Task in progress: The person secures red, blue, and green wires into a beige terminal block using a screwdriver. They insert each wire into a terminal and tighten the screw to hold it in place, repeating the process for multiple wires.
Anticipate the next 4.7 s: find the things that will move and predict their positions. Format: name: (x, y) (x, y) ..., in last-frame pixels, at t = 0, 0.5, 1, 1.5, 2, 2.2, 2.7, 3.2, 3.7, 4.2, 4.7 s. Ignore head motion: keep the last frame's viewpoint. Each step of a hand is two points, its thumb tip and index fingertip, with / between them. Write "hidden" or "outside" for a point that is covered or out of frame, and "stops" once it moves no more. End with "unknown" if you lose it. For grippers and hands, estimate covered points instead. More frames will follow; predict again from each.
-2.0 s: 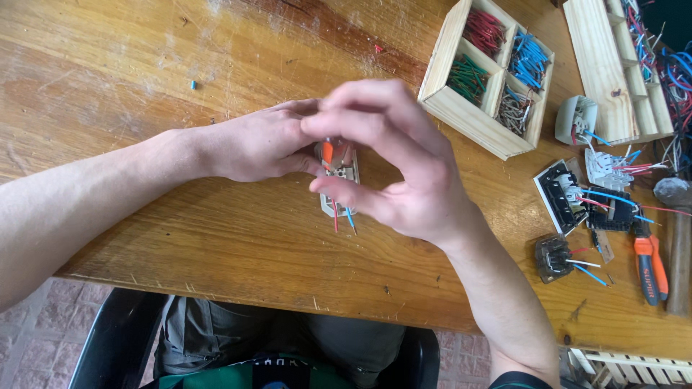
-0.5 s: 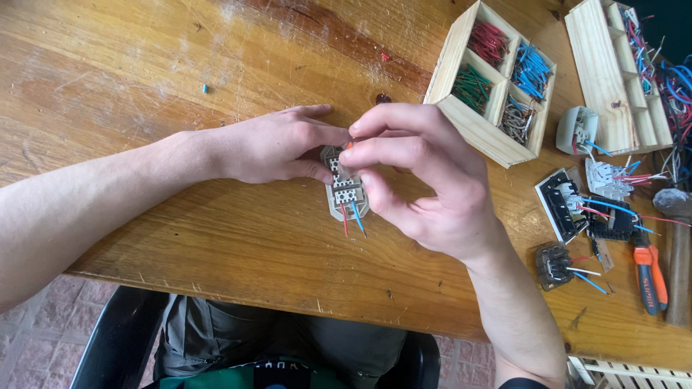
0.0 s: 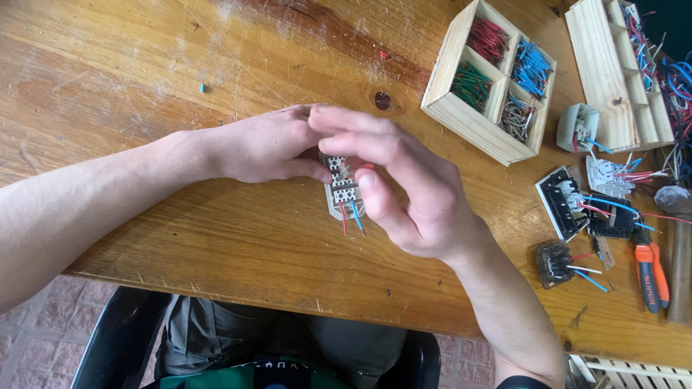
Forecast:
beige terminal block: (343, 184) (342, 183) (343, 183) (340, 181) (344, 180) (343, 171) (341, 154) stops
orange-handled screwdriver: (347, 164) (349, 161) (373, 147) (427, 102) (407, 135) stops
short red wire: hidden hidden hidden (386, 160) (386, 160) (394, 157) (419, 147) (367, 177) (362, 177) stops
left hand: (326, 182)/(339, 159) (329, 179)/(341, 164) (330, 174)/(351, 160) (332, 167)/(349, 165) (331, 176)/(351, 164) (330, 173)/(348, 155) (328, 182)/(335, 142) (329, 171)/(328, 144) (330, 172)/(330, 148) stops
right hand: (363, 168)/(329, 144) (362, 161)/(337, 143) (375, 146)/(394, 106) (426, 101)/(451, 110) (404, 151)/(414, 143) (394, 167)/(396, 161) (424, 160)/(423, 146) (375, 186)/(370, 176) (371, 186)/(365, 177) stops

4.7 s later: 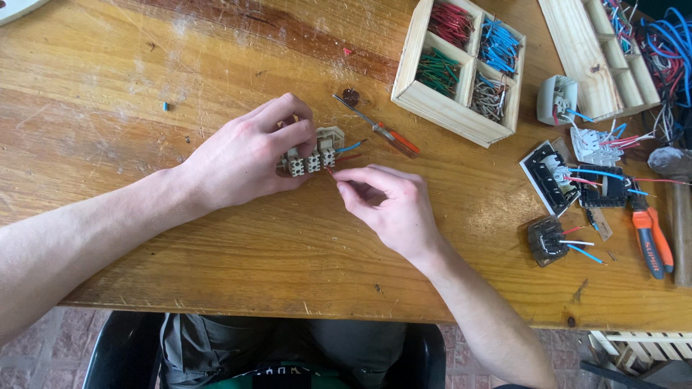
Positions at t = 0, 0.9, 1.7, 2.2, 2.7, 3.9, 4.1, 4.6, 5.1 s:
orange-handled screwdriver: (376, 126) (376, 126) (376, 126) (376, 126) (376, 126) (376, 126) (379, 129) (446, 91) (374, 141)
short red wire: (333, 177) (331, 185) (331, 184) (331, 191) (328, 181) (338, 182) (341, 187) (337, 190) (336, 194)
left hand: (304, 173)/(298, 152) (307, 170)/(302, 154) (310, 182)/(304, 154) (309, 184)/(302, 148) (309, 182)/(302, 148) (311, 185)/(303, 153) (312, 184)/(303, 153) (317, 185)/(319, 143) (319, 186)/(328, 151)
right hand: (340, 185)/(332, 176) (333, 192)/(328, 178) (336, 187)/(331, 181) (370, 176)/(374, 177) (330, 188)/(326, 181) (340, 175)/(357, 171) (390, 138)/(400, 131) (436, 108)/(456, 80) (379, 145)/(381, 122)

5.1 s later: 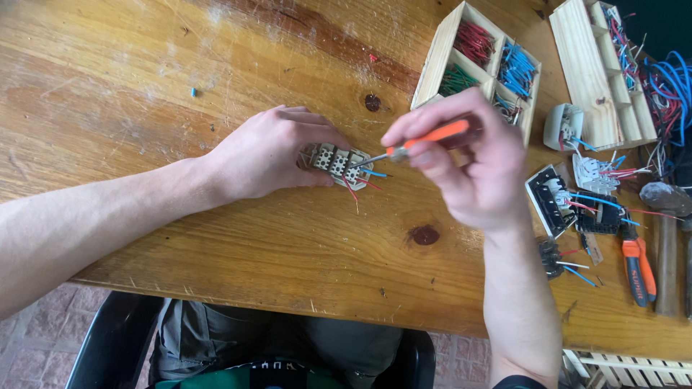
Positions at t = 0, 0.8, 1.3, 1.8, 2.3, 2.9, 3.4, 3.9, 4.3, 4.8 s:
beige terminal block: (337, 164) (335, 163) (333, 163) (333, 165) (332, 163) (332, 160) (330, 162) (339, 163) (342, 164) (352, 167)
orange-handled screwdriver: (407, 148) (366, 152) (356, 161) (351, 152) (376, 167) (364, 167) (368, 158) (368, 157) (378, 152) (366, 152)
short red wire: (354, 196) (353, 195) (353, 195) (354, 195) (355, 200) (355, 199) (355, 196) (352, 194) (347, 195) (324, 188)
left hand: (339, 186)/(351, 152) (337, 188)/(351, 150) (339, 185)/(350, 152) (335, 181)/(329, 152) (329, 185)/(343, 152) (341, 186)/(349, 151) (345, 175)/(339, 154) (350, 168)/(352, 153) (349, 173)/(346, 154) (342, 159)/(350, 157)
right hand: (420, 153)/(420, 131) (351, 167)/(366, 127) (354, 171)/(356, 134) (370, 170)/(329, 132) (326, 172)/(386, 154) (338, 189)/(357, 159) (314, 172)/(376, 129) (365, 175)/(345, 135) (335, 157)/(401, 148) (339, 171)/(367, 137)

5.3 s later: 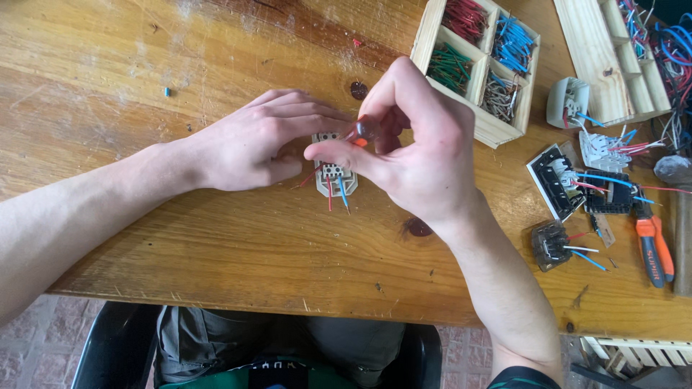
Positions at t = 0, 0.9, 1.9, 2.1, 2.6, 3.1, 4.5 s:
orange-handled screwdriver: (356, 136) (397, 98) (376, 123) stops
short red wire: (306, 179) (298, 158) (302, 153) (301, 158) (303, 161) (302, 157) (294, 155)
left hand: (311, 161)/(350, 133) (300, 162)/(332, 117) (304, 148)/(306, 156) (308, 150)/(302, 157) (313, 148)/(302, 159) (313, 147)/(309, 154) (313, 163)/(313, 162)
right hand: (312, 154)/(374, 131) (409, 104)/(433, 105) (353, 172)/(331, 127) (350, 174)/(330, 131) (348, 169)/(327, 129) (348, 170)/(331, 131) (351, 166)/(326, 128)

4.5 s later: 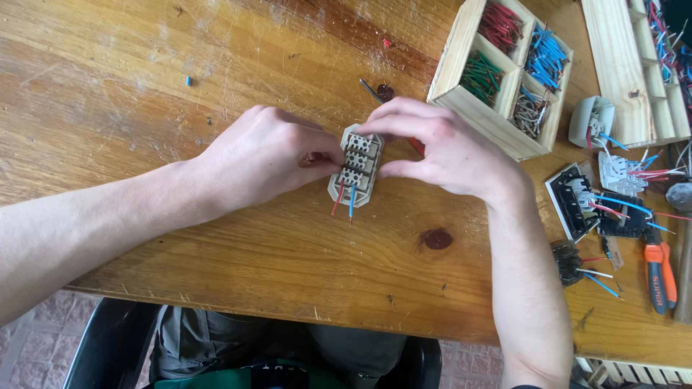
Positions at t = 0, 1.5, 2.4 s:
beige terminal block: (356, 165) (357, 172) (356, 181)
orange-handled screwdriver: (408, 133) (423, 130) (423, 158)
left hand: (336, 168)/(335, 166) (342, 220)/(357, 132) (340, 204)/(352, 158)
right hand: (375, 174)/(353, 132) (436, 116)/(443, 96) (432, 148)/(440, 133)

